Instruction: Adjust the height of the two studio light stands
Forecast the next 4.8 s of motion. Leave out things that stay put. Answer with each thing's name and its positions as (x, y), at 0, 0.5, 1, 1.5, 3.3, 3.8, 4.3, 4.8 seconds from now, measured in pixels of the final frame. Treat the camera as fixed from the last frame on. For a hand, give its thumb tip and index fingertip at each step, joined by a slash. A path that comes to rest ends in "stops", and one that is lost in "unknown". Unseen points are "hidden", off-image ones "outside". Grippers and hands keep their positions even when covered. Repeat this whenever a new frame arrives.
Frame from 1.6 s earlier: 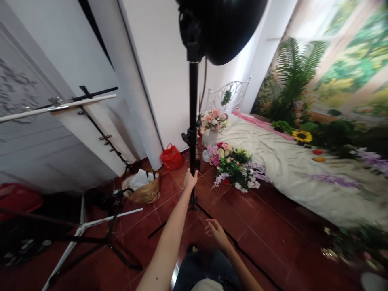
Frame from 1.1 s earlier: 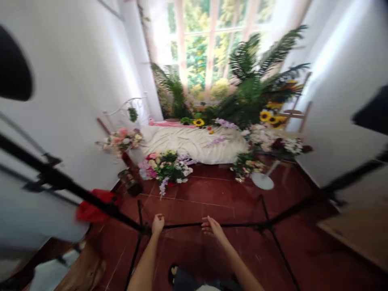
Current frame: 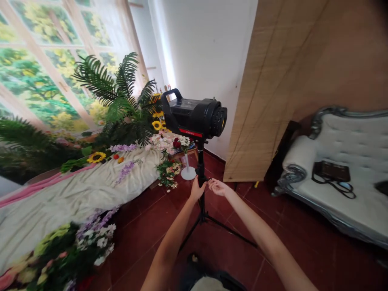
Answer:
light stand with black ZHEYU studio light: (201, 162) (199, 159) (197, 158) (197, 151) (197, 134) (201, 136) stops
right hand: (210, 179)/(212, 181) (212, 184)/(207, 177) (202, 179)/(209, 166) (196, 167)/(199, 164) (194, 150)/(199, 142) (210, 190)/(206, 187) (211, 185)/(208, 176) (210, 190)/(209, 184)

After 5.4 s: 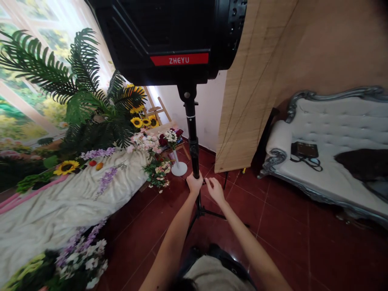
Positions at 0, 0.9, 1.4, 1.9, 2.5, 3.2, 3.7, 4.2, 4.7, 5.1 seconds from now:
left hand: (199, 171)/(200, 176) (200, 171)/(200, 176) (200, 172)/(200, 176) (200, 172)/(200, 176) (200, 172)/(200, 177) (200, 172)/(200, 177) (198, 210)/(196, 207) unknown
right hand: (207, 180)/(207, 184) (206, 182)/(207, 183) (206, 182)/(206, 182) (206, 182)/(206, 183) (206, 179)/(205, 183) (206, 178)/(211, 190) (208, 178)/(210, 191) (206, 192)/(205, 204) outside unknown

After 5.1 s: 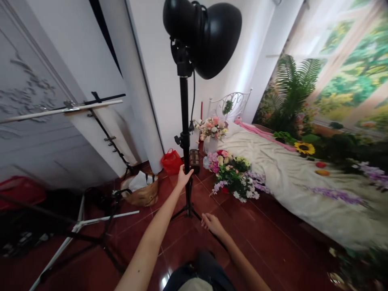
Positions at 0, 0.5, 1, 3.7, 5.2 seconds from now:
right hand: (202, 214)/(203, 223) (195, 163)/(194, 175) (190, 169)/(193, 173) (190, 169)/(190, 167) (196, 163)/(195, 161)

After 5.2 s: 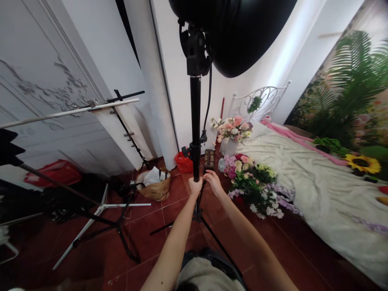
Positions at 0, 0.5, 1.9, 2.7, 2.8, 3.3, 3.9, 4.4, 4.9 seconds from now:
light stand with black dome lamp: (196, 145) (196, 141) (198, 159) (199, 163) stops
right hand: (208, 174)/(207, 171) (186, 153)/(191, 148) (191, 177)/(192, 177) (202, 192)/(204, 182) (200, 192)/(203, 181) (202, 186)/(202, 178) (206, 182)/(205, 177) (204, 179)/(203, 176) (201, 176)/(201, 178)

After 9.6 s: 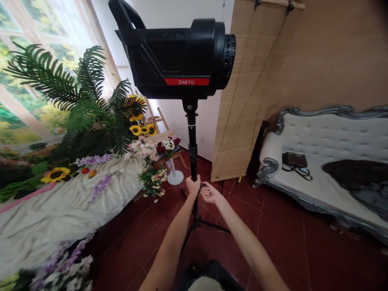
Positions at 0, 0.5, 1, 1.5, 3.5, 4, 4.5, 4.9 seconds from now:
light stand with black ZHEYU studio light: (193, 145) (191, 144) (190, 145) (190, 146) (194, 165) stops
left hand: (199, 175)/(199, 180) (199, 175)/(199, 180) (199, 175)/(200, 180) (200, 175)/(200, 181) (199, 185)/(197, 180) unknown
right hand: (203, 183)/(208, 189) (204, 197)/(206, 196) (204, 188)/(208, 190) (209, 186)/(209, 183) (189, 180)/(192, 173) (189, 181)/(192, 173) (194, 184)/(197, 175) (204, 196)/(202, 191)

